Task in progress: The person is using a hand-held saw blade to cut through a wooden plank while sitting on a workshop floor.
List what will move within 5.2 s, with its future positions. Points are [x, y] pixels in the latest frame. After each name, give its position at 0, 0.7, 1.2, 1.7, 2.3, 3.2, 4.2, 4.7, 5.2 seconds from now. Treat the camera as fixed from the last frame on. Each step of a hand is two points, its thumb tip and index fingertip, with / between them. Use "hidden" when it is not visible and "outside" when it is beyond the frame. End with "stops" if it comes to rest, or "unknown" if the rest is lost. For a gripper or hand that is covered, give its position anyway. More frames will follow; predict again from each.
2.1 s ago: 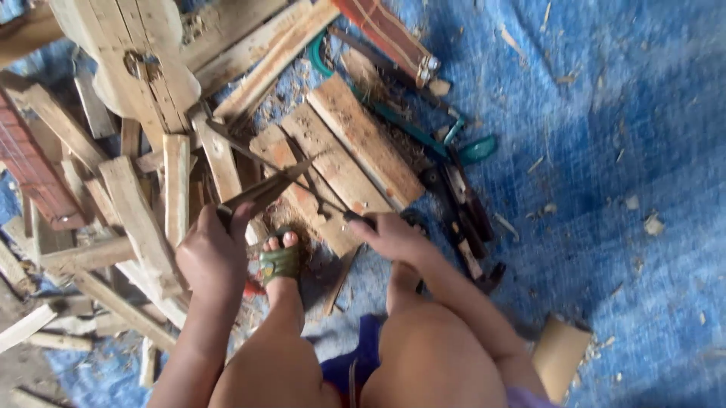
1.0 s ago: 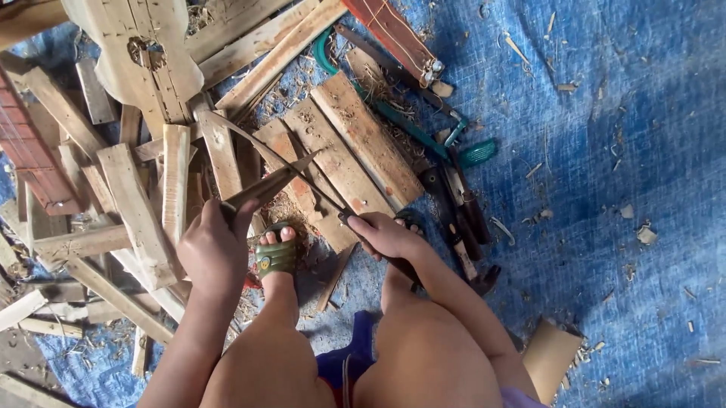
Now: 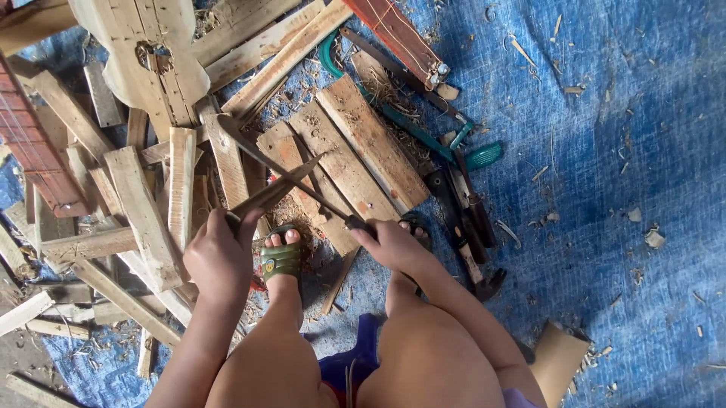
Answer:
long curved machete with dark handle: [320, 199] [341, 192] [330, 191] [327, 190] [334, 194] [344, 198] [332, 178] [364, 176] [336, 212]
dark wooden plank with pointed tip: [267, 196] [269, 192] [266, 194] [264, 193] [265, 194] [267, 197] [272, 197] [285, 212] [305, 195]
left hand: [260, 211]/[232, 227] [275, 212]/[238, 222] [271, 215]/[234, 223] [254, 208]/[225, 221] [253, 205]/[225, 218] [265, 217]/[232, 221] [262, 238]/[247, 221] [274, 242]/[256, 215] [274, 240]/[259, 213]
right hand: [355, 231]/[365, 247] [366, 215]/[368, 232] [364, 216]/[372, 240] [356, 215]/[364, 240] [361, 218]/[368, 240] [365, 216]/[370, 238] [374, 215]/[379, 228] [382, 206]/[394, 227] [367, 231]/[379, 245]

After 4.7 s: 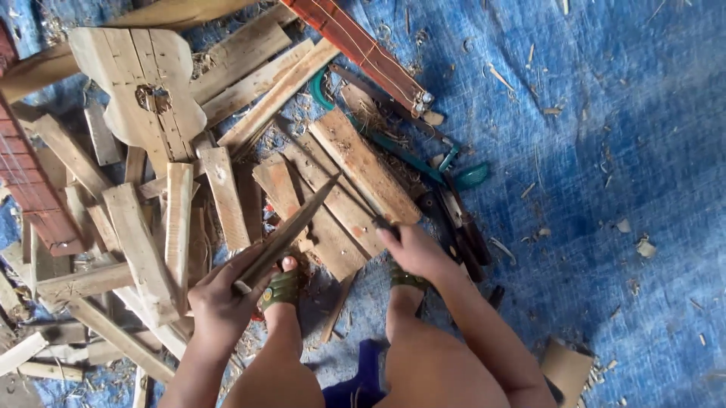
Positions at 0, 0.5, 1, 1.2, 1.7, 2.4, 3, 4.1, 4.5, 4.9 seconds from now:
long curved machete with dark handle: [357, 201] [331, 236] [374, 195] [385, 189] [397, 180] [377, 215] [392, 216] [396, 218] [400, 220] [405, 217]
dark wooden plank with pointed tip: [281, 238] [300, 221] [264, 215] [257, 211] [242, 223] [219, 211] [200, 213] [217, 220] stops
left hand: [270, 268]/[252, 243] [271, 266]/[256, 241] [207, 247]/[219, 245] [202, 245]/[215, 244] [187, 254]/[200, 246] [173, 247]/[189, 237] [170, 249]/[182, 241] [186, 283]/[181, 273] [220, 263]/[203, 252] [295, 210]/[292, 195]
right hand: [376, 229]/[388, 249] [363, 254]/[375, 267] [389, 232]/[390, 249] [395, 235]/[395, 248] [406, 221]/[408, 235] [394, 245]/[394, 256] [402, 244]/[404, 265] [405, 243]/[399, 268] [404, 242]/[403, 265] [406, 239]/[405, 265]

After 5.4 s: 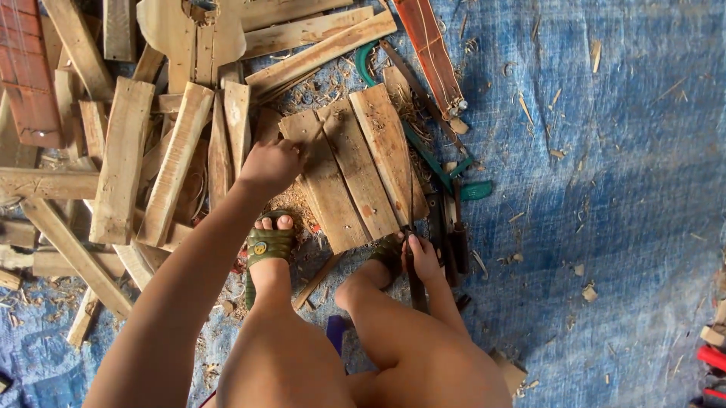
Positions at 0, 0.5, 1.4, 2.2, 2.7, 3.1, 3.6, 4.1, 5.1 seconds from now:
long curved machete with dark handle: [411, 204] [396, 195] [357, 135] [352, 146] [353, 131] [354, 145] [416, 107] [404, 128] [403, 128]
small tapered wood piece with knob end: [304, 143] [336, 142] [315, 121] [310, 129] [312, 126] [316, 138] [364, 111] [361, 113] [362, 119]
left hand: [300, 167]/[293, 165] [318, 161]/[315, 151] [309, 143]/[303, 132] [308, 148]/[302, 142] [308, 149]/[301, 143] [309, 153]/[303, 146] [354, 128]/[349, 120] [352, 132]/[350, 121] [352, 137]/[349, 125]
right hand: [410, 233]/[400, 254] [403, 233]/[394, 249] [368, 171]/[376, 192] [364, 176]/[365, 198] [361, 171]/[374, 186] [363, 183]/[365, 206] [420, 155]/[417, 178] [414, 158]/[419, 171] [412, 161]/[410, 177]

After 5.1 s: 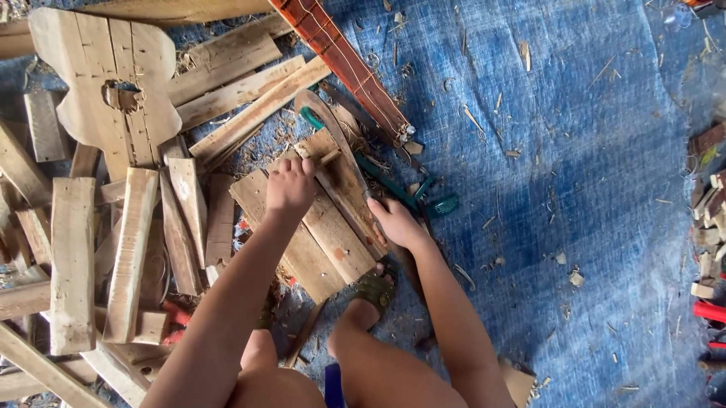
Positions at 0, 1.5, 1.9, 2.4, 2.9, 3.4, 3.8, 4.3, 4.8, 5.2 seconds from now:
long curved machete with dark handle: [355, 170] [357, 159] [372, 131] [357, 144] [342, 169] [338, 171] [345, 151] [344, 176] [354, 141] [345, 171]
small tapered wood piece with knob end: [316, 162] [318, 162] [311, 157] [303, 164] [300, 165] [301, 168] [301, 165] [302, 168] [302, 166] [303, 160]
left hand: [309, 183]/[304, 172] [311, 183]/[306, 177] [305, 177]/[296, 173] [300, 183]/[289, 180] stops
right hand: [370, 201]/[373, 215] [370, 193]/[377, 209] [380, 183]/[383, 188] [364, 193]/[376, 190] [361, 201]/[364, 222] [354, 204]/[366, 216] [359, 196]/[367, 203] [359, 210]/[366, 231] [372, 195]/[384, 195] [359, 205]/[370, 224]

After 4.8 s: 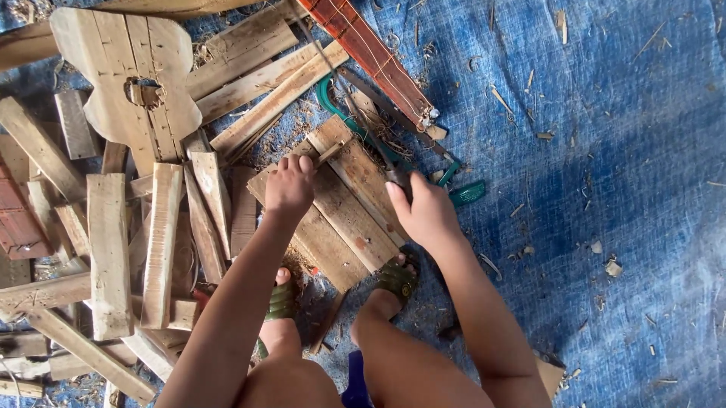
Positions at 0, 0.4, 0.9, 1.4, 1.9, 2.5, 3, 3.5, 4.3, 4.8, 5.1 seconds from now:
long curved machete with dark handle: [369, 134] [361, 165] [360, 153] [359, 175] [371, 171] [366, 154] [359, 168] [358, 166] [362, 179] [362, 152] [362, 169]
right hand: [388, 191]/[402, 190] [376, 200]/[387, 219] [378, 203]/[395, 209] [374, 206]/[380, 231] [376, 211]/[391, 216] [379, 204]/[395, 206] [374, 205]/[377, 229] [373, 206]/[385, 221] [373, 202]/[387, 211] [376, 199]/[390, 200] [378, 203]/[393, 215]

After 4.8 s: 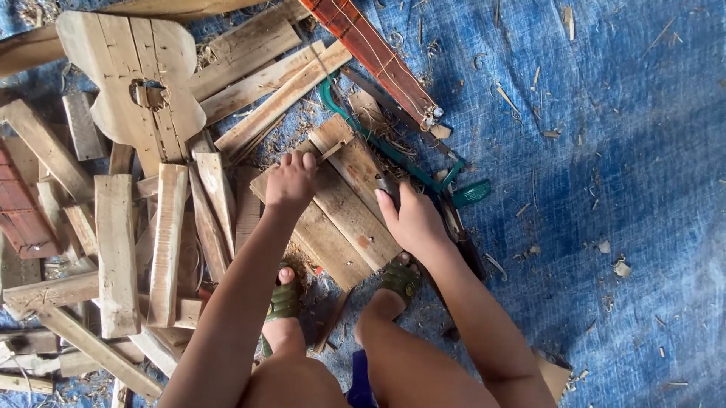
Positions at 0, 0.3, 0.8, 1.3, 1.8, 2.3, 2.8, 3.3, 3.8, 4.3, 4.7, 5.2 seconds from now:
long curved machete with dark handle: [365, 151] [365, 167] [377, 159] [361, 166] [376, 140] [366, 173] [370, 184] [381, 167] [369, 173] [364, 163] [370, 183] [367, 159]
right hand: [379, 198]/[393, 199] [381, 202]/[396, 213] [382, 198]/[395, 202] [377, 202]/[384, 222] [384, 196]/[395, 195] [377, 207]/[383, 232] [379, 215]/[394, 230] [388, 205]/[401, 210] [381, 207]/[386, 233] [384, 207]/[394, 215] [385, 206]/[396, 221] [386, 201]/[390, 216]

